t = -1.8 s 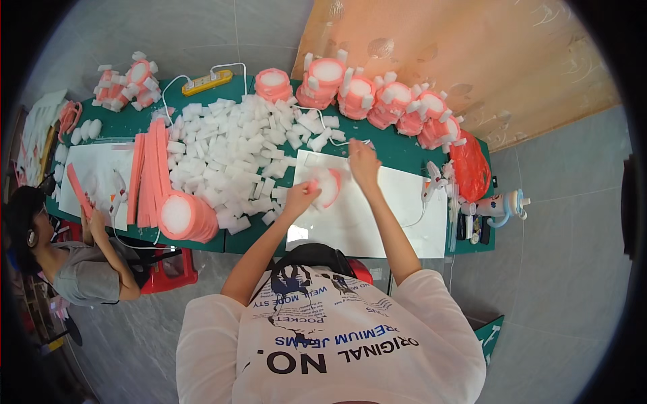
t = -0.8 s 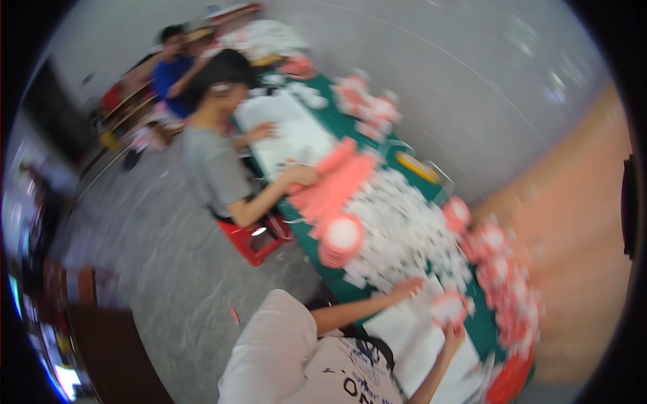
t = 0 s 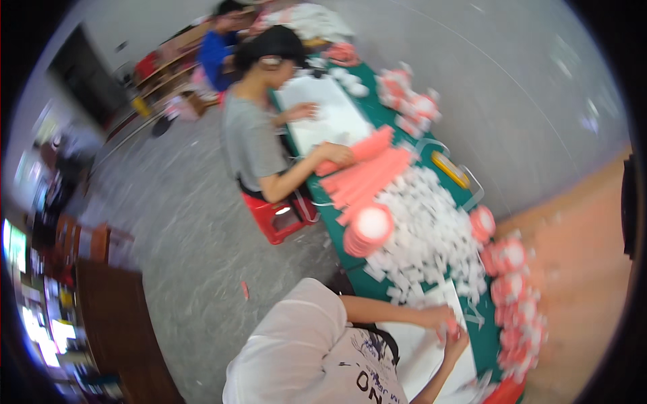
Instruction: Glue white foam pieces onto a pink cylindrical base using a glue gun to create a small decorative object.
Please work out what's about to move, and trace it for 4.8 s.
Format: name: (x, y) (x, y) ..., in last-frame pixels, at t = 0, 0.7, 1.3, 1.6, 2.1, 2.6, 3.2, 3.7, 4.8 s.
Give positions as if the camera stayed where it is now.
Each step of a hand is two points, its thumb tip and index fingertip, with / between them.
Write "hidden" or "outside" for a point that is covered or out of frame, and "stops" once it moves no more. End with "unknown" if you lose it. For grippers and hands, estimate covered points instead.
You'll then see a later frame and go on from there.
white hot glue gun: (479, 389) (479, 389) (479, 389) (474, 385) (478, 374) (454, 371) (449, 358) (447, 360) (471, 391)
left hand: (439, 342)/(450, 330) (442, 326)/(454, 322) (438, 326)/(444, 323) (434, 329)/(445, 325) (435, 325)/(448, 322) (439, 325)/(447, 322) (439, 332)/(447, 326) stops
right hand: (449, 334)/(457, 324) (445, 335)/(452, 329) (452, 346)/(465, 348) (458, 383)/(458, 394) (466, 376)/(467, 377) (433, 373)/(439, 369) (428, 362)/(429, 364) (426, 364)/(427, 366) (459, 390)/(460, 392)

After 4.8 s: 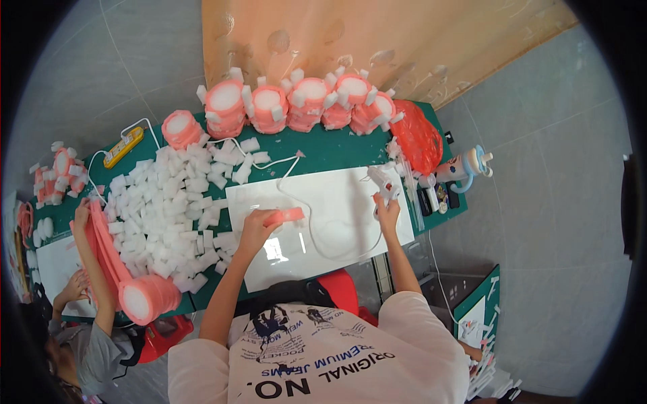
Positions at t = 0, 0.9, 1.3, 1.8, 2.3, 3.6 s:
pink and white foam round base: (287, 215) (292, 215) (300, 211) (294, 211) hidden (284, 209)
white hot glue gun: (384, 183) (387, 170) stops
small white foam piece: hidden hidden hidden (209, 205) (225, 215) (293, 206)
left hand: (280, 225)/(278, 213) (290, 222)/(287, 209) (294, 216)/(289, 209) (290, 216)/(285, 214) (291, 211)/(289, 201) (288, 213)/(285, 206)
right hand: (376, 194)/(381, 191) (375, 195)/(383, 196) (221, 223)/(218, 216) (208, 210)/(210, 200) (231, 222)/(233, 210) (294, 211)/(294, 198)

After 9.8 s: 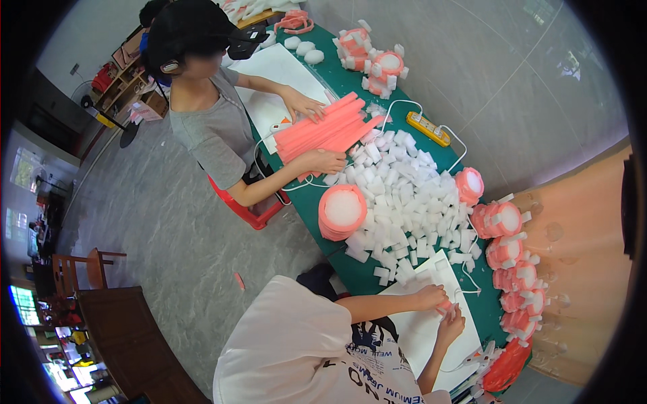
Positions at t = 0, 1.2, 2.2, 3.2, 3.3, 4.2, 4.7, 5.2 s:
pink and white foam round base: (445, 306) (446, 307) (446, 306) (440, 302) (441, 303) (439, 305) (439, 297) (434, 294)
small white foam piece: (453, 309) (454, 312) (454, 312) (449, 310) (449, 311) (444, 311) (445, 306) (441, 302)

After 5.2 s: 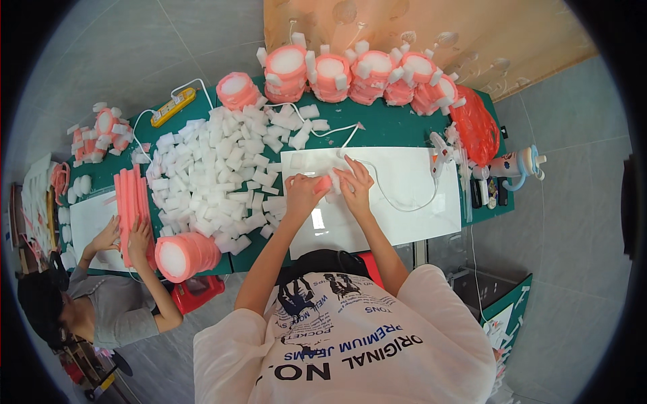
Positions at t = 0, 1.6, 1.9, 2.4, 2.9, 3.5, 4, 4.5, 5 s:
pink and white foam round base: (321, 185) (323, 188) (321, 188) (323, 186) (328, 183) (327, 183) (315, 185) (292, 151) (139, 169)
left hand: (328, 192)/(321, 181) (202, 373)/(215, 375) (231, 314)/(239, 309) (301, 190)/(305, 176) (317, 193)/(334, 183) (315, 193)/(333, 181) (317, 193)/(317, 178) (280, 171)/(274, 166) (129, 196)/(136, 190)
right hand: (339, 180)/(335, 171) (340, 188)/(334, 180) (343, 188)/(336, 178) (344, 188)/(340, 177) (342, 189)/(338, 177) (339, 188)/(337, 176) (334, 190)/(330, 178) (365, 194)/(370, 176) (358, 216)/(359, 203)

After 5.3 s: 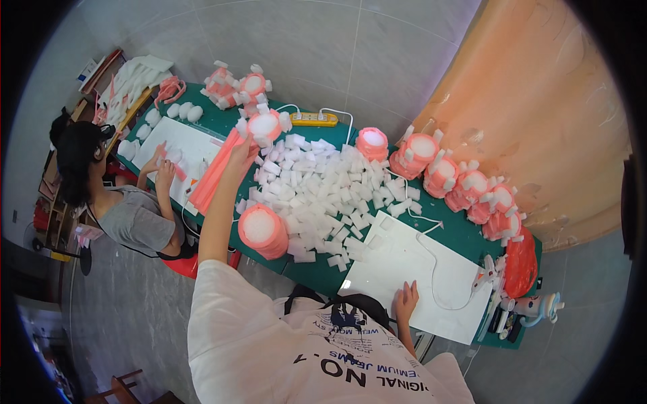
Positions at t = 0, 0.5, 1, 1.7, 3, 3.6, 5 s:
pink and white foam round base: (263, 126) (283, 129) stops
pink and white foam round base: (372, 139) (372, 139) (372, 139) (372, 139) (360, 124) (380, 239) (375, 271)
left hand: (250, 136)/(255, 141) (241, 182)/(245, 183) (248, 247)/(247, 243) (295, 273)/(295, 266) (365, 141)/(360, 135) (375, 260)/(372, 252) (363, 285)/(365, 278)
right hand: (400, 293)/(406, 284) (402, 295)/(405, 285) (402, 294)/(405, 284) (398, 295)/(402, 285) (395, 299)/(400, 287) (374, 304)/(392, 299) (376, 313)/(380, 317)

